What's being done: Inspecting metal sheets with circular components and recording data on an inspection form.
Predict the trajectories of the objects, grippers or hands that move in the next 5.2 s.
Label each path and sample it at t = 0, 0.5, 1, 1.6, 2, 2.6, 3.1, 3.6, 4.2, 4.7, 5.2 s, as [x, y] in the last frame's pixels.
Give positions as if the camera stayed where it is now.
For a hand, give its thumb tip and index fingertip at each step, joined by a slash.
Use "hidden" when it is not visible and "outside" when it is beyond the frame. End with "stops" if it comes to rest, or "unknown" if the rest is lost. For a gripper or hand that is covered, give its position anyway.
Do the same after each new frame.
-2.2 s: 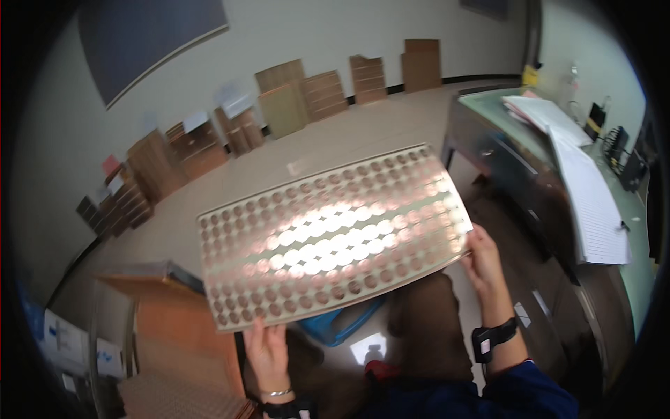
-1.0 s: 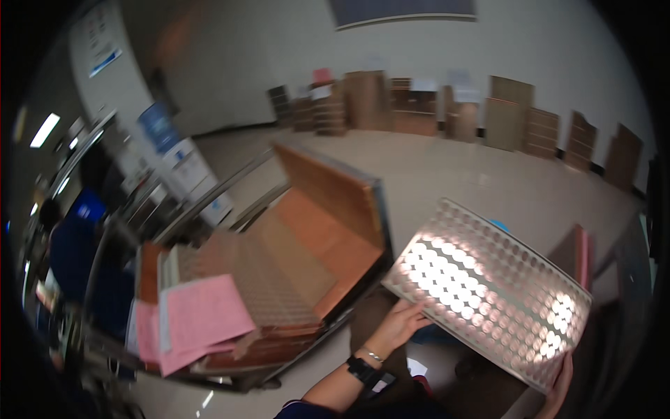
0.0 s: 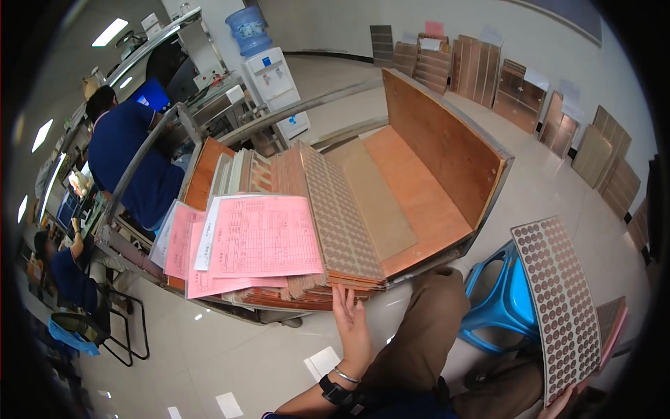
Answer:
pink inspection form: [265, 237] [265, 237] [268, 232] [267, 216] [284, 185] [355, 193] [403, 221] [420, 191] [418, 198] stops
batch of patterned copper sheets: [340, 218] [340, 218] [340, 218] [337, 212] [358, 246] [352, 266] [360, 177] [382, 202] [380, 202] [378, 197] [379, 203]
left hand: [360, 304]/[335, 287] [330, 300]/[312, 287] [269, 272]/[271, 270] [288, 249]/[287, 245] [308, 225]/[315, 223] [402, 231]/[398, 225] [407, 285]/[401, 260] [324, 284]/[320, 262] [343, 280]/[345, 256] [400, 269]/[405, 244] [316, 287]/[316, 272]
right hand: [572, 390]/[576, 385] [581, 384]/[587, 382] [562, 316]/[566, 297] [337, 288]/[340, 256] [359, 275]/[361, 247] [407, 231]/[404, 226] [429, 229]/[426, 231] [442, 219]/[435, 246] [435, 218]/[428, 249] [434, 219]/[425, 246] [429, 220]/[423, 243]

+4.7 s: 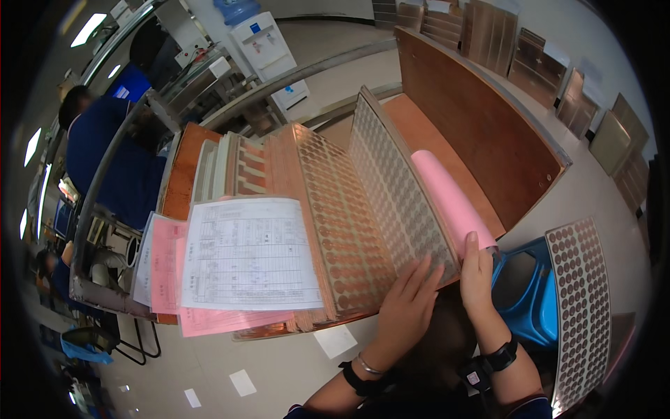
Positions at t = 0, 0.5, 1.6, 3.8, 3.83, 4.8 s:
left hand: [432, 294]/[441, 266] [331, 315]/[331, 299] [340, 311]/[341, 295] [357, 347]/[341, 321] [359, 347]/[342, 320] [415, 333]/[407, 299]
right hand: [476, 233]/[460, 261] [470, 235]/[459, 258] [466, 238]/[453, 258] [439, 249]/[447, 250] [438, 249]/[447, 250] [445, 246]/[452, 251]

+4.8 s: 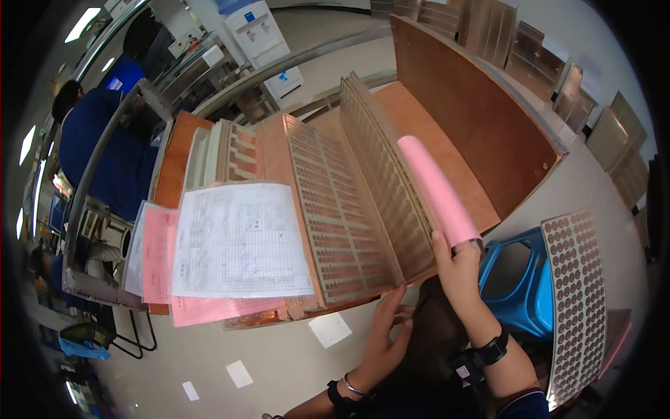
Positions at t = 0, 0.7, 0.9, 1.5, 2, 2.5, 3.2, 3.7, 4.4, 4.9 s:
copper sheet with large circles: [578, 304] [578, 304] [578, 304] [571, 308] [554, 306] [546, 294] [539, 288] [538, 283] [533, 273] [570, 282]
pink inspection form: [438, 193] [391, 207] [313, 216] [350, 229] stops
batch of patterned copper sheets: [387, 183] [332, 131] [363, 180] stops
thin stack of copper sheets with large circles: [617, 329] [617, 329] [617, 329] [617, 329] [617, 329] [605, 347] [608, 314] [602, 313] [573, 362] [567, 361]
left hand: [407, 323]/[398, 287] [405, 336]/[410, 315] [399, 334]/[405, 312] [475, 344]/[488, 332] [512, 338]/[509, 323] [508, 323]/[509, 310] [500, 316]/[501, 304] [498, 309]/[497, 290] [493, 279]/[492, 257] [569, 346]/[562, 338]
right hand: [437, 233]/[444, 238] [354, 283]/[363, 277] [320, 313]/[317, 284] [587, 370]/[599, 372] [537, 379]/[543, 366] [588, 367]/[600, 365] [585, 338]/[605, 332] [582, 339]/[588, 336] [539, 398]/[554, 388] [529, 407]/[549, 387]

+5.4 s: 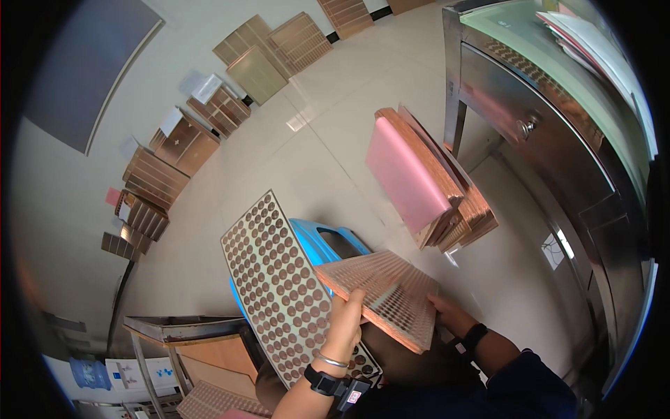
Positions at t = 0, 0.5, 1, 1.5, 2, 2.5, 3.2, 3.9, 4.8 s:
thin stack of copper sheets with large circles: [372, 304] [364, 323] [375, 320] [377, 317] [372, 318] [381, 311] [369, 313] [328, 332] [365, 315]
copper sheet with small circles: [389, 291] [378, 301] [385, 303] [384, 303] [394, 282] [422, 252] [437, 243] [433, 244] [438, 217]
left hand: [362, 286]/[363, 280] [352, 324]/[353, 311] [366, 305]/[364, 298] [365, 324]/[354, 303] [364, 325]/[355, 303] [368, 324]/[358, 303] [374, 321]/[362, 300] [385, 323]/[368, 295] [381, 312]/[383, 299]
right hand: [430, 293]/[419, 297] [422, 299]/[415, 304] [431, 306]/[425, 312] [401, 358]/[392, 323] [425, 335]/[418, 309] [468, 282]/[455, 260] [466, 249]/[477, 251] [455, 244]/[465, 244] [462, 309]/[461, 305]

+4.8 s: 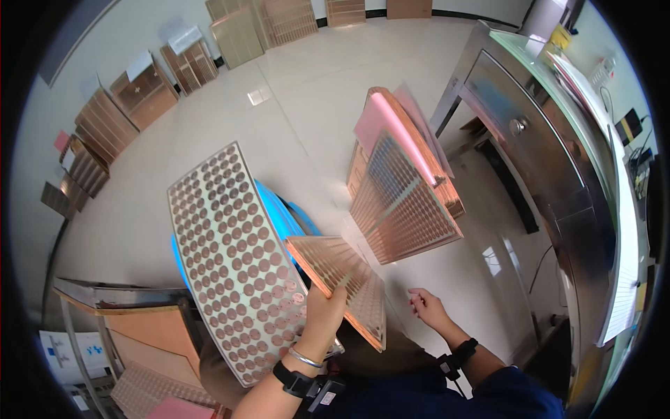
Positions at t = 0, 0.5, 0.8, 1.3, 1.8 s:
thin stack of copper sheets with large circles: [340, 283] [288, 307] [261, 333] [240, 297] [237, 297]
left hand: [343, 287]/[344, 275] [245, 362]/[237, 330] outside/[206, 401] [218, 385]/[208, 368] [209, 370]/[200, 358]
right hand: [414, 296]/[411, 293] [397, 288]/[380, 293] [372, 277]/[361, 270] [323, 209]/[314, 203] [342, 184]/[345, 175]

